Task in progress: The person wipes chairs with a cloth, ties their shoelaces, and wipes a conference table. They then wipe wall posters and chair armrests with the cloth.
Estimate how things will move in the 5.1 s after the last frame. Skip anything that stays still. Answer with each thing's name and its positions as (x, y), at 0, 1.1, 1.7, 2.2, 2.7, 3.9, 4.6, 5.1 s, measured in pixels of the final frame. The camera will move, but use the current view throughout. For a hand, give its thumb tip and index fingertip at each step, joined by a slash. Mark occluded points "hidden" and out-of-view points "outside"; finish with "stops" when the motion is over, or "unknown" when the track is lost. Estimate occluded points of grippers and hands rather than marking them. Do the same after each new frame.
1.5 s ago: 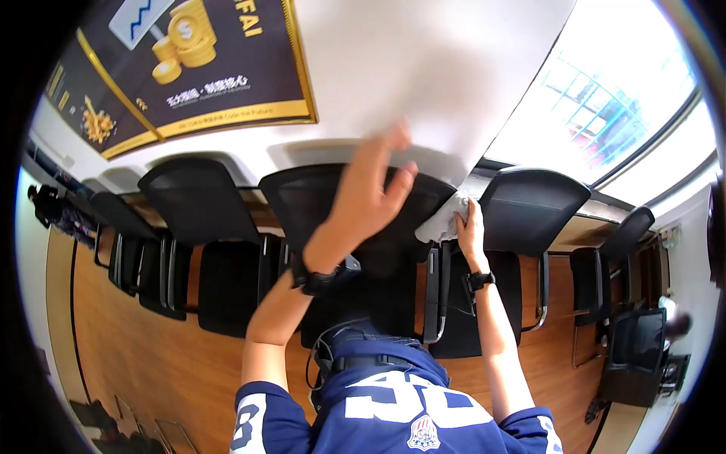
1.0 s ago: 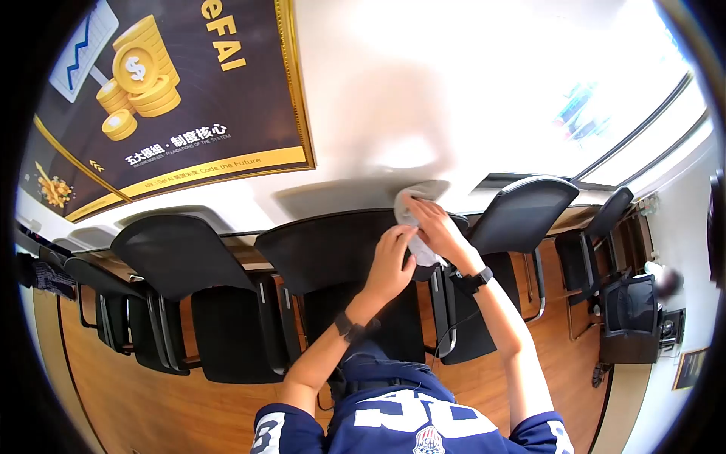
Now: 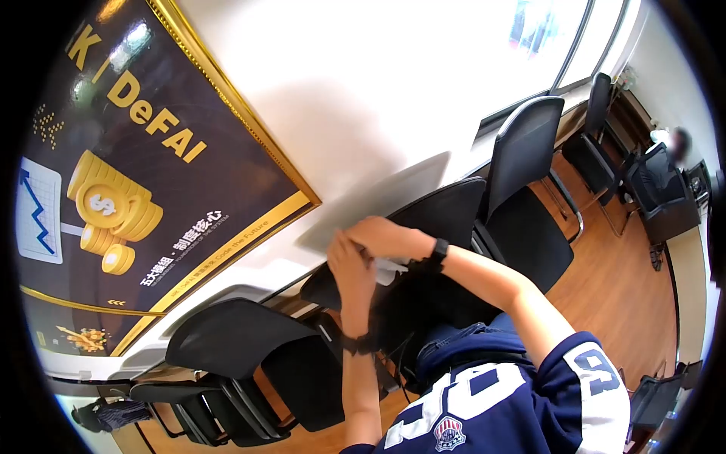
gray cleaning cloth: (385, 270) (444, 222) (399, 255) (360, 282) (448, 220) (469, 202) (489, 282) (496, 417)
left hand: (369, 259)/(338, 231) (432, 207)/(432, 182) (334, 278)/(305, 264) (333, 260)/(322, 251) (435, 204)/(429, 183) (463, 203)/(464, 177) (488, 297)/(487, 294) (500, 424)/(492, 424)
right hand: (360, 251)/(356, 242) (443, 213)/(439, 181) (323, 276)/(321, 270) (330, 258)/(332, 255) (439, 202)/(437, 187) (465, 203)/(467, 175) (493, 298)/(484, 292) (502, 420)/(489, 423)

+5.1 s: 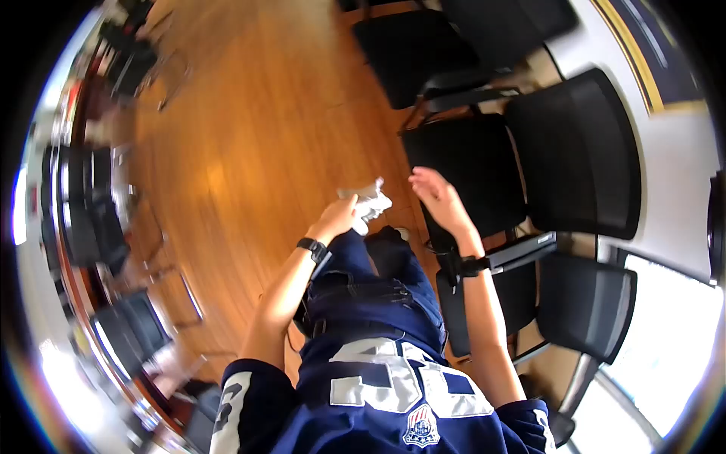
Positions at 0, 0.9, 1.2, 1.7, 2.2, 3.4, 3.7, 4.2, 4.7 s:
gray cleaning cloth: (368, 204) (195, 271) (160, 232) (129, 234) (73, 164) (61, 143) (62, 136) (71, 142) (79, 139)
left hand: (354, 208)/(353, 199) (180, 279)/(180, 273) (147, 242)/(147, 235) (118, 238)/(117, 237) (65, 167)/(63, 167) (58, 142)/(56, 145) (60, 132)/(58, 136) (68, 142)/(65, 144) (79, 138)/(77, 137)
right hand: (417, 188)/(416, 171) (51, 257)/(40, 230) (45, 182)/(39, 169) unknown

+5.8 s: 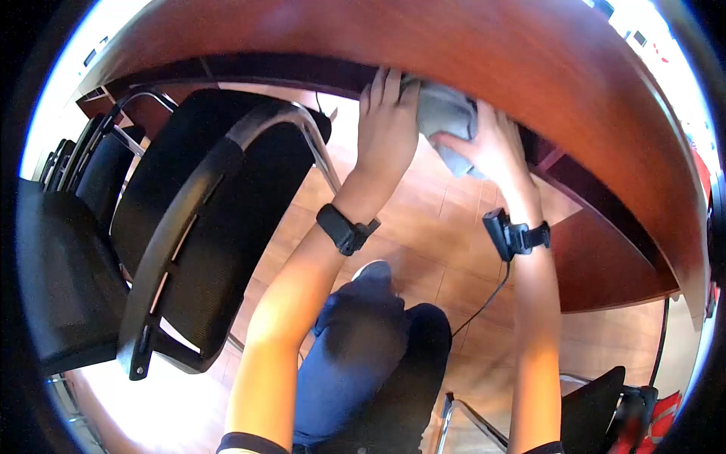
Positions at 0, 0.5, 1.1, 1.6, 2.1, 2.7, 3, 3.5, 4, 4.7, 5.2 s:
left hand: (409, 105)/(411, 79) (449, 155)/(456, 109) (391, 291)/(393, 284) (360, 293)/(359, 286) (367, 304)/(372, 294) (366, 299)/(365, 294) (367, 299)/(369, 296) (371, 293)/(373, 294) (363, 284)/(364, 283) (377, 247)/(383, 245) (362, 303)/(347, 300)
right hand: (439, 138)/(463, 79) (460, 194)/(471, 161) (370, 294)/(367, 287) (380, 303)/(380, 292) (389, 293)/(391, 287) (384, 294)/(384, 295) (385, 293)/(385, 293) (387, 291)/(385, 291) (390, 293)/(389, 292) (388, 288)/(384, 287) (387, 289)/(392, 281)

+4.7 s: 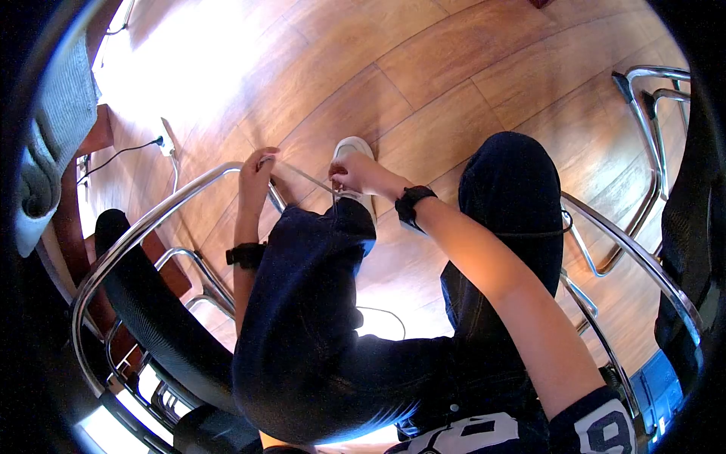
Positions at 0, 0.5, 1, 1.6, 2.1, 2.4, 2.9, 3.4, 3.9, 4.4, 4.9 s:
left hand: (275, 165)/(279, 155) (323, 235)/(317, 239) (335, 203)/(332, 195) (329, 197)/(336, 194) (326, 197)/(330, 193) (329, 198)/(332, 194) (330, 194)/(332, 189) (333, 196)/(336, 191) (327, 193)/(331, 189) (305, 212)/(312, 212) (336, 223)/(335, 203)
right hand: (333, 180)/(331, 181) (337, 178)/(331, 165) (335, 194)/(335, 192) (336, 197)/(343, 192) (327, 203)/(330, 192) (327, 204)/(326, 197) (334, 189)/(331, 186) (338, 193)/(332, 188) (350, 150)/(343, 146) (383, 184)/(391, 183) (367, 201)/(362, 186)

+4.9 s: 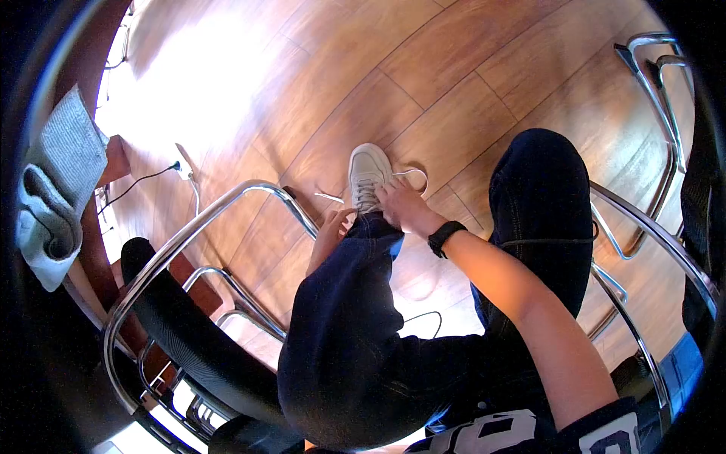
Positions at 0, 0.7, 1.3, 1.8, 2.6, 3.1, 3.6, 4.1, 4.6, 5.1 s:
left hand: (357, 232)/(355, 212) (343, 198)/(357, 199) (350, 202)/(360, 204) (344, 202)/(353, 203) (356, 211)/(353, 208) (348, 218)/(343, 220) (339, 221)/(345, 222) (346, 223)/(342, 235) (336, 218)/(329, 231) (320, 213)/(322, 223)
right hand: (385, 207)/(379, 193) (354, 201)/(355, 208) (353, 205)/(348, 201) (355, 220)/(356, 215) (360, 206)/(363, 206) (382, 190)/(389, 189) (380, 192)/(376, 197) (378, 197)/(382, 195) stops

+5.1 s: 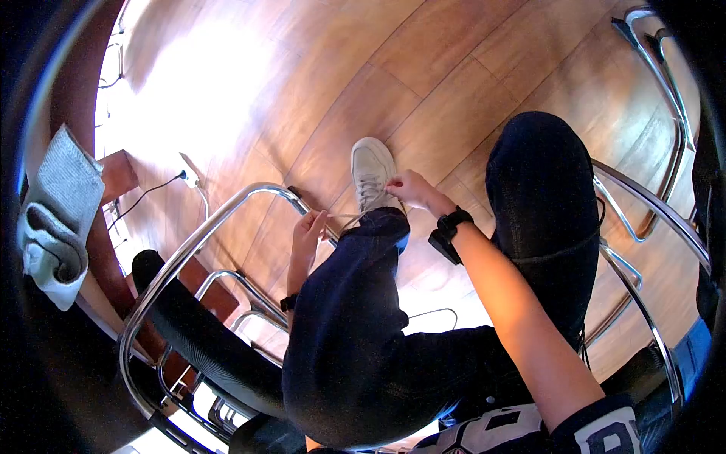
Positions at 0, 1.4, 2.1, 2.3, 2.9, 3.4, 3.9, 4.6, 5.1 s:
left hand: (323, 212)/(327, 221) (352, 189)/(360, 196) (353, 196)/(360, 189) (349, 205)/(352, 193) (348, 215)/(349, 203) (351, 241)/(352, 232) (306, 269)/(298, 256) (132, 209)/(116, 209) outside/(117, 442)
right hand: (384, 191)/(387, 189) (370, 206)/(369, 202) (354, 199)/(364, 195) (351, 203)/(357, 194) (379, 186)/(381, 184) (394, 179)/(393, 176) (321, 128)/(319, 116) (60, 264)/(51, 253) outside/(137, 447)

